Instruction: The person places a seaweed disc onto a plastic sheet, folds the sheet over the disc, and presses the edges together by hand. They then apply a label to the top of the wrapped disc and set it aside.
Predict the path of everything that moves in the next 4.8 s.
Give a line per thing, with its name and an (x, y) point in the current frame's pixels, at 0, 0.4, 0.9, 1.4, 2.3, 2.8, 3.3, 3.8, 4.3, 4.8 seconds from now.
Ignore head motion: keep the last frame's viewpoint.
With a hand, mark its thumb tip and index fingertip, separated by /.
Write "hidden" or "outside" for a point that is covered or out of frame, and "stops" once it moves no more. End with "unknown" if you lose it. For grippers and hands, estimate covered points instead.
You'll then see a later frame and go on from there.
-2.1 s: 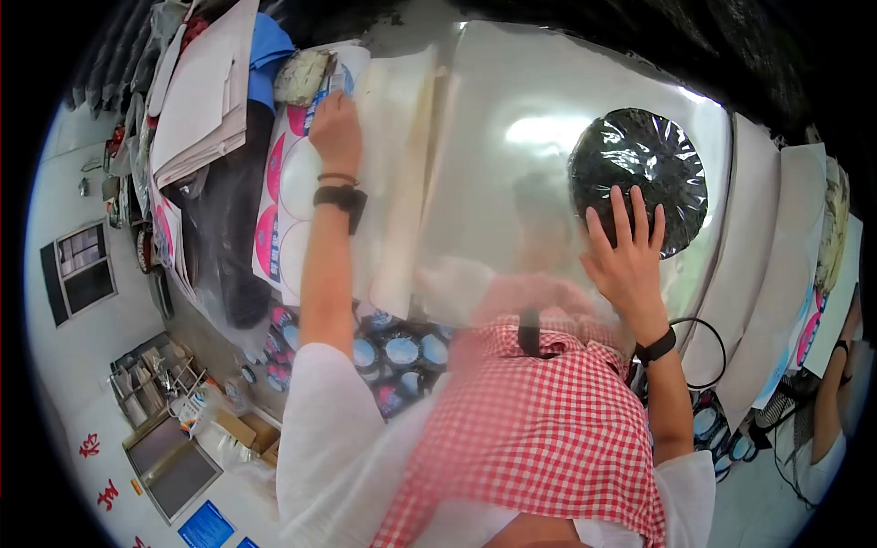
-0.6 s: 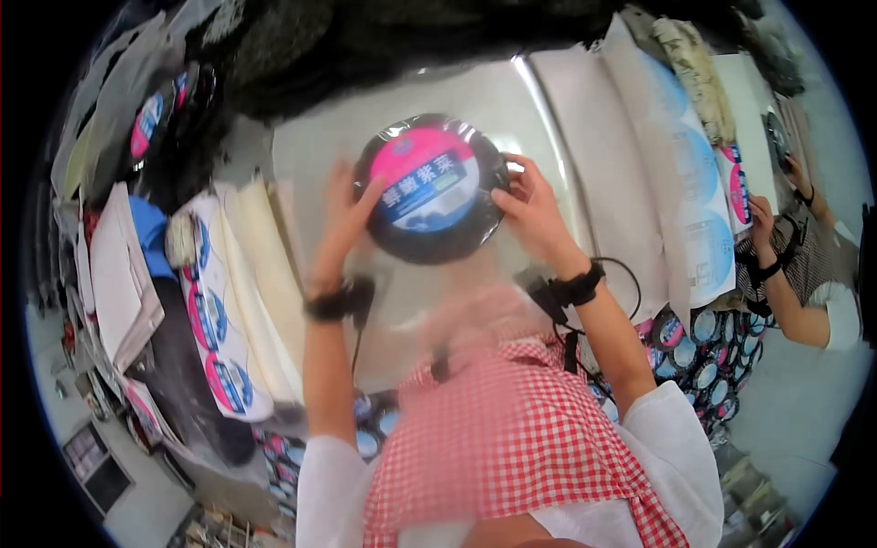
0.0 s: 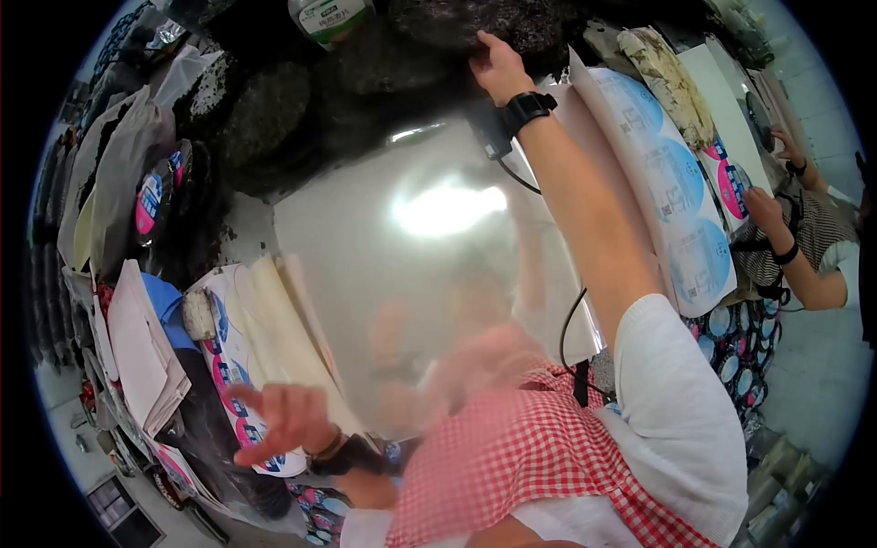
dark seaweed disc: (473, 19) (457, 258) (432, 295) (436, 298) (428, 274) (419, 275) (417, 271) (419, 274) (423, 279) (431, 289)
clear plastic sheet: (432, 267) (432, 267) (432, 267) (445, 283) (441, 261) (430, 256) (425, 253) (428, 248) (435, 261) (441, 280)
left hand: (238, 462)/(217, 375) (366, 287)/(375, 260) (393, 320)/(375, 309) (415, 401)/(414, 393) (429, 302)/(405, 279) (430, 303)/(405, 280) (427, 296)/(415, 282) (421, 282)/(403, 266) (438, 286)/(407, 259) (432, 285)/(411, 252)
right hand: (482, 29)/(477, 36) (524, 254)/(513, 241) (444, 329)/(425, 299) (449, 331)/(428, 315) (551, 350)/(554, 337) (438, 296)/(435, 261) (427, 297)/(428, 273) (424, 284)/(424, 257) (426, 280)/(421, 255) (429, 292)/(416, 264)

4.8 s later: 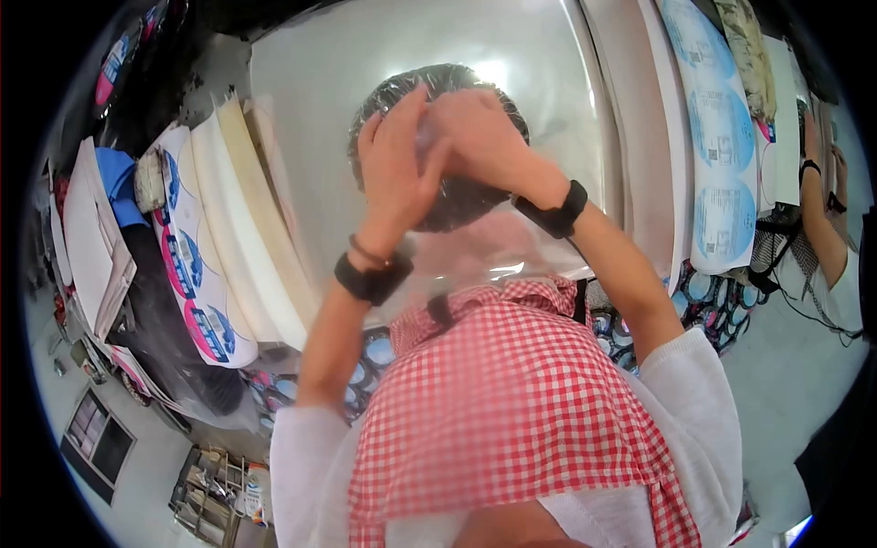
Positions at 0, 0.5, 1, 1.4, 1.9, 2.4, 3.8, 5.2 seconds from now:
dark seaweed disc: (440, 147) (438, 146) (448, 147) (448, 147) (447, 147) (438, 148) (432, 151) (445, 165)
clear plastic sheet: (440, 147) (442, 147) (459, 153) (460, 154) (460, 156) (440, 150) (431, 151) (451, 158)
round light blue label: (724, 225) (724, 225) (733, 228) (726, 218) (728, 222) (763, 218) (430, 146) hidden
left hand: (444, 139)/(427, 93) (452, 134)/(449, 120) (456, 127)/(445, 115) (459, 127)/(446, 111) (454, 125)/(439, 98) (447, 125)/(435, 106) (320, 185)/(301, 139) (233, 328)/(223, 327)
right hand: (433, 152)/(424, 114) (461, 175)/(469, 129) (699, 232)/(707, 231) (701, 231)/(705, 230) (703, 237)/(711, 234) (724, 227)/(734, 202) (396, 172)/(376, 132) (415, 163)/(404, 108)

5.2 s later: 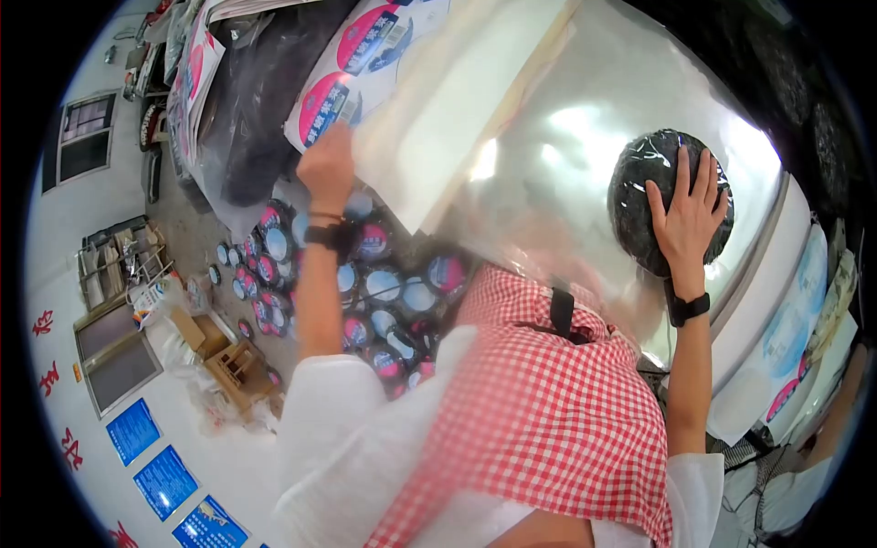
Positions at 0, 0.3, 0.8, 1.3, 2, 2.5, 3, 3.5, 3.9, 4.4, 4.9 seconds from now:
dark seaweed disc: (670, 203) (674, 211) (671, 187) (677, 181) hidden hidden hidden hidden hidden hidden hidden
clear plastic sheet: (670, 203) (674, 211) (671, 187) (677, 181) hidden hidden hidden hidden hidden hidden hidden
round pink and blue label: (330, 111) (237, 108) (690, 180) (684, 177) hidden hidden hidden hidden hidden hidden hidden
dark seaweed disc: hidden hidden hidden hidden (783, 83) (686, 205) (689, 192) (685, 209) (677, 203) stops
clear plastic sheet: hidden hidden hidden hidden (626, 180) (626, 180) (626, 180) (626, 180) (625, 199) stops
left hand: (350, 133)/(342, 123) (208, 156)/(207, 142) (640, 211)/(675, 194) (672, 181)/(687, 118) (572, 48)/(617, 29) (653, 182)/(659, 137) (667, 163)/(664, 124) (560, 257)/(585, 246) (565, 246)/(559, 241) (600, 223)/(591, 212) (584, 248)/(577, 239)
right hand: (653, 181)/(683, 148) (697, 198)/(724, 166) (694, 213)/(717, 193) (698, 226)/(719, 196) (784, 115)/(781, 126) (724, 241)/(732, 231) (696, 200)/(725, 178) (665, 229)/(677, 197) (653, 223)/(671, 196) stops

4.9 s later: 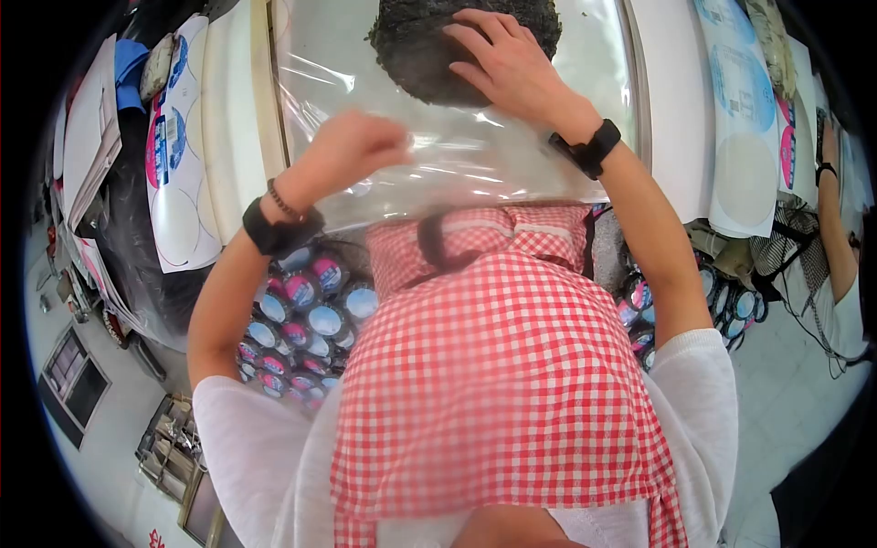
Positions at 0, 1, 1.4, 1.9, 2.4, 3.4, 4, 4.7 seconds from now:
dark seaweed disc: (465, 37) (461, 14) (460, 6) (458, 15) (462, 7) (464, 9) (472, 14) (461, 15)
clear plastic sheet: (459, 82) (463, 48) (460, 39) (461, 39) (465, 40) (438, 43) (433, 39) (449, 41)
round light blue label: (741, 89) (741, 89) (741, 89) (741, 89) (741, 89) (741, 89) (745, 86) outside
left hand: (403, 151)/(393, 149) (457, 40)/(430, 2) (464, 35)/(453, 4) (449, 38)/(447, 2) (446, 5)/outside (478, 6)/outside (477, 2)/outside (471, 11)/outside
right hand: (456, 65)/(452, 32) (474, 59)/(488, 18) (480, 33)/(488, 5) (453, 36)/(477, 15) (449, 31)/outside (484, 39)/outside (733, 104)/(736, 99) (610, 46)/(624, 2)

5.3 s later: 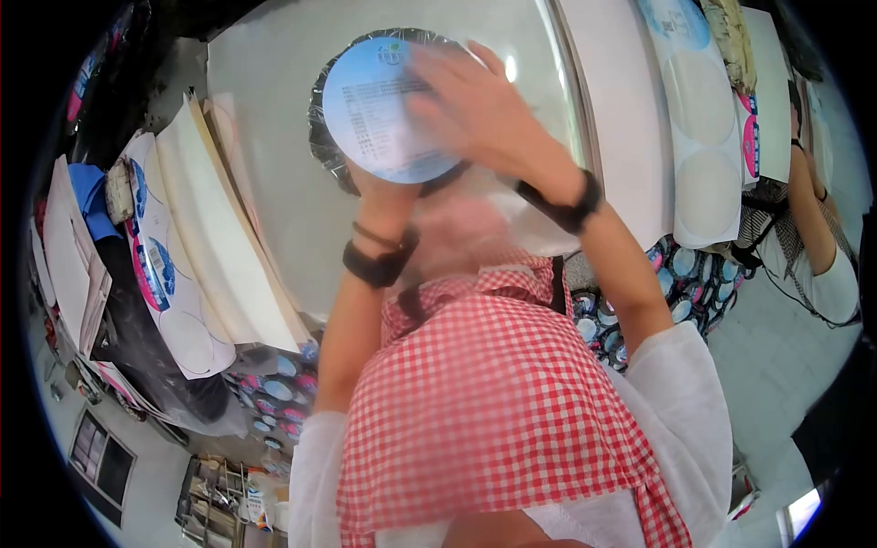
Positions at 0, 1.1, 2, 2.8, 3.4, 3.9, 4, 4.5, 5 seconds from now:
dark seaweed disc: (395, 112) (392, 118) (396, 132) (395, 127) (389, 122) hidden hidden hidden hidden
clear plastic sheet: (395, 112) (392, 118) (396, 132) (395, 127) (389, 122) hidden hidden hidden hidden
round pink and blue label: (153, 273) (153, 273) (145, 275) (254, 163) (385, 122) hidden hidden hidden hidden
dark seaweed disc: hidden hidden hidden hidden hidden outside outside (445, 84) (406, 155)
left hand: (426, 129)/(401, 97) (314, 159)/(289, 135) (153, 274)/(152, 271) (252, 275)/(225, 256) (372, 106)/(354, 78) (161, 453)/(84, 363) (137, 405)/(88, 286) (414, 152)/(337, 100) (351, 147)/(309, 135)
right hand: (416, 112)/(411, 64) (457, 122)/(477, 72) (366, 153)/(352, 96) (447, 126)/(458, 68) (461, 127)/(457, 69) outside outside (507, 125)/(511, 92) (469, 119)/(496, 90)

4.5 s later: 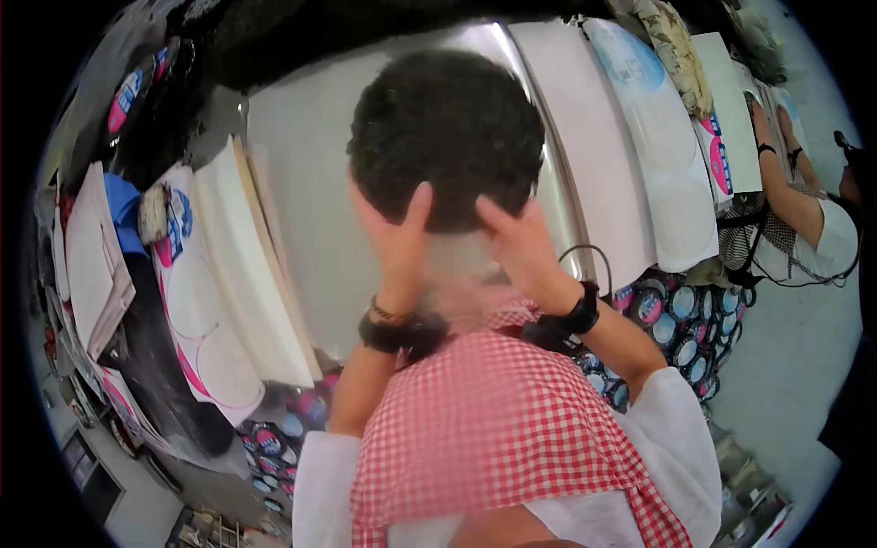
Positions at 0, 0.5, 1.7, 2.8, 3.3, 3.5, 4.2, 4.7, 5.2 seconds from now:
dark seaweed disc: (447, 141) (418, 200) (417, 202) (415, 207) (416, 204) (417, 202) (415, 190) (419, 174) (419, 171)
clear plastic sheet: (404, 192) (404, 192) (404, 192) (421, 203) (421, 207) (422, 205) (420, 190) stops
left hand: (425, 195)/(365, 155) (374, 196)/(338, 186) (385, 317)/(385, 296) (388, 304)/(382, 302) (386, 309)/(382, 303) (389, 306)/(387, 303) (421, 220)/(398, 200) (423, 194)/(400, 164) (420, 196)/(396, 163)
right hand: (495, 174)/(497, 150) (466, 174)/(486, 150) (426, 225)/(423, 190) (425, 231)/(425, 204) (424, 229)/(423, 200) (424, 229)/(424, 200) (448, 216)/(453, 208) (588, 268)/(585, 250) (619, 225)/(639, 183)

